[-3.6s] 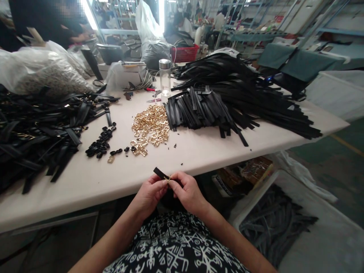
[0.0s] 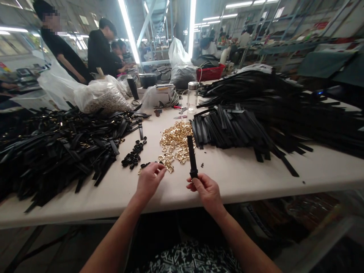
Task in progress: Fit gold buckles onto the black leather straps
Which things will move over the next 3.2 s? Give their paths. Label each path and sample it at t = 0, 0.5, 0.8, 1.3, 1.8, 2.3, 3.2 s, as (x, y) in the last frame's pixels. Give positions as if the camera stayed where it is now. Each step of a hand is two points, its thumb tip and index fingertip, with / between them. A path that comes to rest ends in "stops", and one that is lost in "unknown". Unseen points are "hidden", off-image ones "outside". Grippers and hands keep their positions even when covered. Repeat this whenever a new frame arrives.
black leather strap: (192, 159) (188, 163) (185, 163) (181, 171) (180, 175) (181, 171) (176, 182)
small black keeper loop: (163, 166) (164, 166) (178, 172) (186, 185) (185, 190) (184, 189) (180, 190)
left hand: (167, 170)/(167, 172) (166, 165)/(164, 166) (177, 171)/(174, 172) (185, 189)/(183, 184) (184, 195)/(185, 190) (182, 192)/(180, 188) (178, 186)/(182, 187)
right hand: (193, 178)/(190, 181) (190, 179)/(191, 184) (186, 177)/(187, 183) (189, 190)/(191, 197) (185, 194)/(182, 199) (186, 191)/(183, 193) (186, 195)/(182, 198)

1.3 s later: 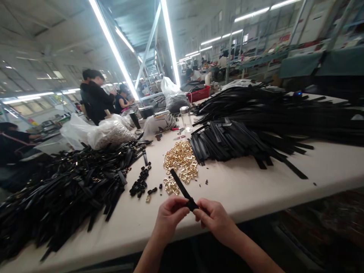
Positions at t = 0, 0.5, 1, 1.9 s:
black leather strap: (184, 191) (183, 196) (183, 192) (180, 204)
small black keeper loop: (189, 205) (190, 211) (189, 209) (184, 212)
left hand: (190, 209)/(187, 204) (191, 216)/(191, 212) (187, 214)/(185, 210) (182, 207)/(187, 208)
right hand: (194, 210)/(197, 218) (191, 216)/(189, 222) (191, 212)/(189, 215) (192, 216)/(189, 220)

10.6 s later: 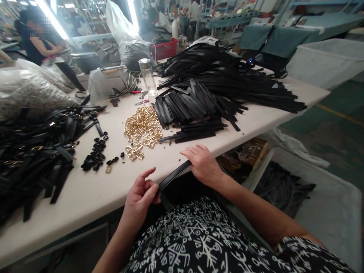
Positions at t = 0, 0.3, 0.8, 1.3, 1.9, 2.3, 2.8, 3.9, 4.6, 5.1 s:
black leather strap: (173, 176) (169, 184) (179, 170) (171, 186) (167, 186) (167, 185) (172, 177) (164, 184) (169, 186) (174, 175)
left hand: (156, 183)/(155, 170) (157, 184)/(155, 170) (171, 193)/(170, 186) (166, 190)/(167, 191) (158, 186)/(161, 187) (163, 188)/(164, 181) (162, 191)/(164, 194) (157, 182)/(160, 189) (110, 162)/(111, 161) (117, 160)/(116, 156)
right hand: (189, 159)/(180, 154) (178, 180)/(173, 174) (177, 170)/(177, 167) (169, 192)/(166, 181) (168, 188)/(167, 185) (169, 185)/(170, 188) (176, 177)/(176, 179) (166, 186)/(164, 185) (168, 185)/(168, 188) (172, 174)/(171, 176)

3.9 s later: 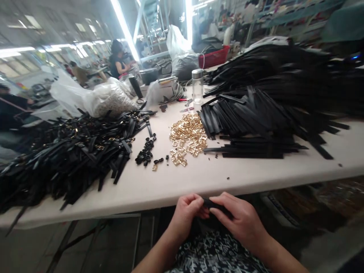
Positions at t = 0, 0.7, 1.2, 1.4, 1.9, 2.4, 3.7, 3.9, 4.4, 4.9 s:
black leather strap: (210, 203) (215, 207) (225, 197) (223, 193) (205, 190) (204, 207) (208, 210) (208, 209) (200, 180) (207, 185)
small black keeper loop: (156, 162) (153, 161) (165, 162) (184, 176) (197, 188) (202, 207) hidden hidden hidden hidden
gold buckle: (155, 168) (155, 168) (155, 168) (155, 168) (155, 168) (155, 168) (152, 167) (152, 165) (194, 181) (201, 178)
left hand: (202, 198)/(204, 207) (156, 163)/(158, 162) (168, 164)/(166, 159) (186, 177)/(182, 171) (201, 189)/(195, 180) (203, 207)/(202, 202) (152, 166)/(154, 165) (151, 165)/(153, 163) (191, 177)/(188, 174) (198, 176)/(194, 172)
right hand: (213, 207)/(210, 204) (214, 206)/(213, 209) (223, 196)/(220, 196) (221, 191)/(218, 192) (210, 194)/(208, 195) (208, 211)/(207, 210) (204, 211)/(205, 215) (205, 210)/(205, 214) (200, 183)/(197, 184) (205, 186)/(202, 190)

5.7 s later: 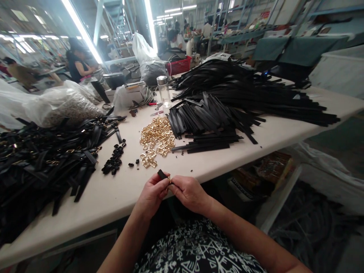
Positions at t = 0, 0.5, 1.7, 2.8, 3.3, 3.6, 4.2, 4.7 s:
black leather strap: (167, 179) (168, 179) (165, 179) (165, 191) (164, 169) (170, 165) (167, 149) (167, 151)
gold buckle: (169, 181) (170, 177) (167, 180) (164, 189) (160, 171) (165, 171) (171, 166) (170, 167)
left hand: (170, 179)/(167, 175) (168, 180)/(166, 178) (165, 179)/(163, 178) (166, 191)/(164, 191) (163, 175)/(163, 174) (168, 177)/(168, 176) (136, 167)/(139, 167) (139, 161)/(141, 161)
right hand: (168, 186)/(173, 193) (171, 183)/(175, 192) (169, 186)/(172, 193) (169, 188)/(177, 189) (165, 178)/(166, 173) (165, 176)/(163, 173) (171, 166)/(170, 171) (171, 167)/(173, 172)

